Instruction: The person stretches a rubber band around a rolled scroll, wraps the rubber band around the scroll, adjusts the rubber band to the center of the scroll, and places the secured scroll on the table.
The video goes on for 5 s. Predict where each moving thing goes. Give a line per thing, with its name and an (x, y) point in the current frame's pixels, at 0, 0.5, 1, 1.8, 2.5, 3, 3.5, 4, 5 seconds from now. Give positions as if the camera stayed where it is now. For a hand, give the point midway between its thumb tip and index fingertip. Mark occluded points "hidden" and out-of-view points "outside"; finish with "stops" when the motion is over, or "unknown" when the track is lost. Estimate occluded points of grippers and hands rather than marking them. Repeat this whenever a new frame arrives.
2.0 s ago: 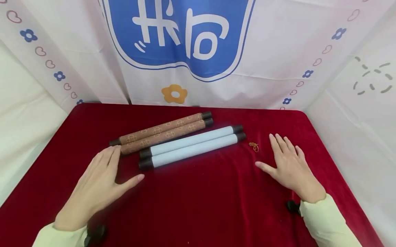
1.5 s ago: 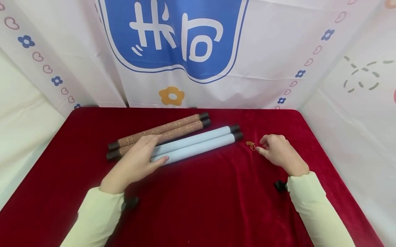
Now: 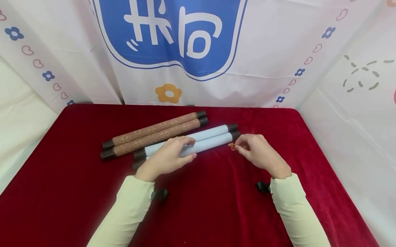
tan rubber band: (233, 146) (219, 155) (212, 162) (211, 158) (207, 156) (209, 158) stops
left hand: (190, 148) (198, 154) (205, 158) (197, 160) (195, 159) (199, 160) (202, 162) (203, 158) (200, 163)
right hand: (231, 149) (218, 157) (211, 164) (215, 160) (214, 158) (208, 160) (207, 162) (207, 161) (211, 161)

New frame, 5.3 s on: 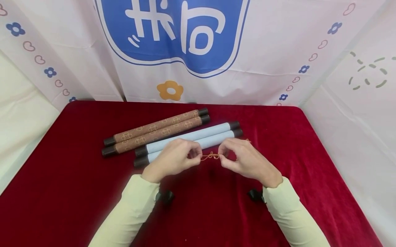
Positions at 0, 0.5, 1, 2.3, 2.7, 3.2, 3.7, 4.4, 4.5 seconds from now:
tan rubber band: (211, 156) (212, 156) (213, 157) (210, 157) (224, 163) (215, 163) (212, 160) (204, 159) (204, 159)
left hand: (194, 158) (201, 155) (204, 158) (202, 161) (200, 155) (207, 160) (201, 160) (195, 158) (195, 158)
right hand: (215, 156) (213, 157) (212, 158) (210, 157) (212, 155) (209, 158) (212, 156) (205, 160) (202, 161)

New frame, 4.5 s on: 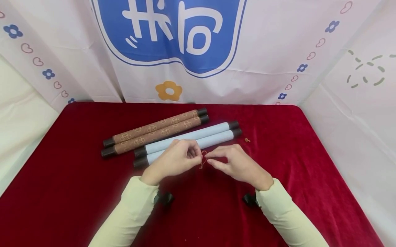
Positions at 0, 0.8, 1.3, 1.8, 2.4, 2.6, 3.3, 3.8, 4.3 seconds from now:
light blue rolled scroll: (188, 137) (188, 137) (188, 137) (191, 142) (197, 141) (196, 141) (192, 157) (187, 162) (189, 164)
tan rubber band: (204, 159) (207, 149) (217, 148) (232, 146) (239, 143) (242, 141) (232, 145) (223, 150) (222, 146)
left hand: (194, 158) (201, 162) (194, 151) (192, 139) (197, 140) (195, 141) (195, 153) (191, 156) (189, 157)
right hand: (201, 161) (203, 142) (210, 143) (222, 144) (231, 141) (234, 138) (224, 141) (227, 135) (218, 146)

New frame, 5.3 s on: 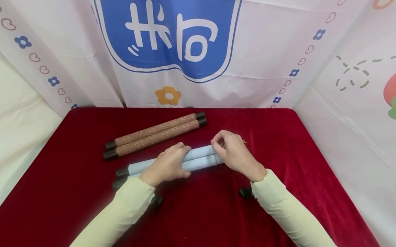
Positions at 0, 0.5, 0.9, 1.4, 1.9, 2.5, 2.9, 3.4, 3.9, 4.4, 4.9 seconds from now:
light blue rolled scroll: (187, 160) (168, 160) (172, 151) (171, 150) (159, 147) (195, 156) (208, 154) (165, 158) stops
tan rubber band: (214, 151) (210, 143) (209, 142) (207, 141) (210, 140) (218, 147) (212, 150) (213, 145) (212, 149) (211, 151) (207, 150)
left hand: (186, 162) (208, 152) (199, 134) (197, 130) (197, 126) (204, 140) (207, 140) (208, 138) (215, 148) (213, 148) (206, 151)
right hand: (207, 144) (204, 139) (206, 151) (197, 164) (211, 158) (219, 162) (215, 149) (219, 131) stops

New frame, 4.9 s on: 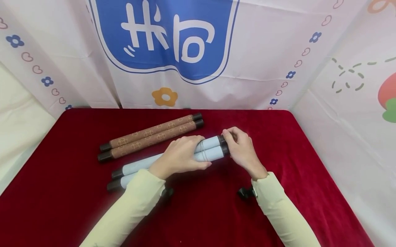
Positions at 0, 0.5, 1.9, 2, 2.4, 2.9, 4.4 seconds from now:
light blue rolled scroll: (158, 158) (192, 154) (190, 155) (190, 155) (190, 155) (191, 153) (179, 148)
tan rubber band: (204, 152) (203, 152) (196, 154) (196, 154) (196, 155) (192, 153) (183, 142)
left hand: (203, 153) (200, 154) (195, 156) (197, 156) (197, 155) (198, 155) (180, 150)
right hand: (216, 133) (218, 133) (219, 132) (220, 132) (221, 132) (222, 132) (238, 137)

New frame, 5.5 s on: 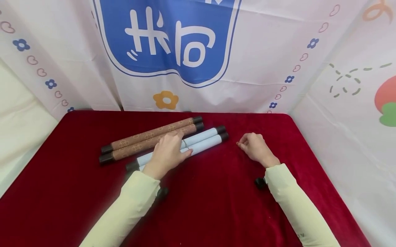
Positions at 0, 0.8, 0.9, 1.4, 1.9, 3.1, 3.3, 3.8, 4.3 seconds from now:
light blue rolled scroll: (183, 148) (175, 150) stops
tan rubber band: (238, 144) (211, 149) (210, 150) (210, 150) (210, 148) (208, 151) (209, 151) (207, 152) (212, 130)
left hand: (183, 144) (206, 149) (207, 151) (201, 152) (197, 154) (202, 153) (202, 154) (198, 155) (171, 141)
right hand: (232, 145) (207, 152) (206, 153) (208, 152) (211, 149) (204, 154) (204, 155) (205, 154) (242, 123)

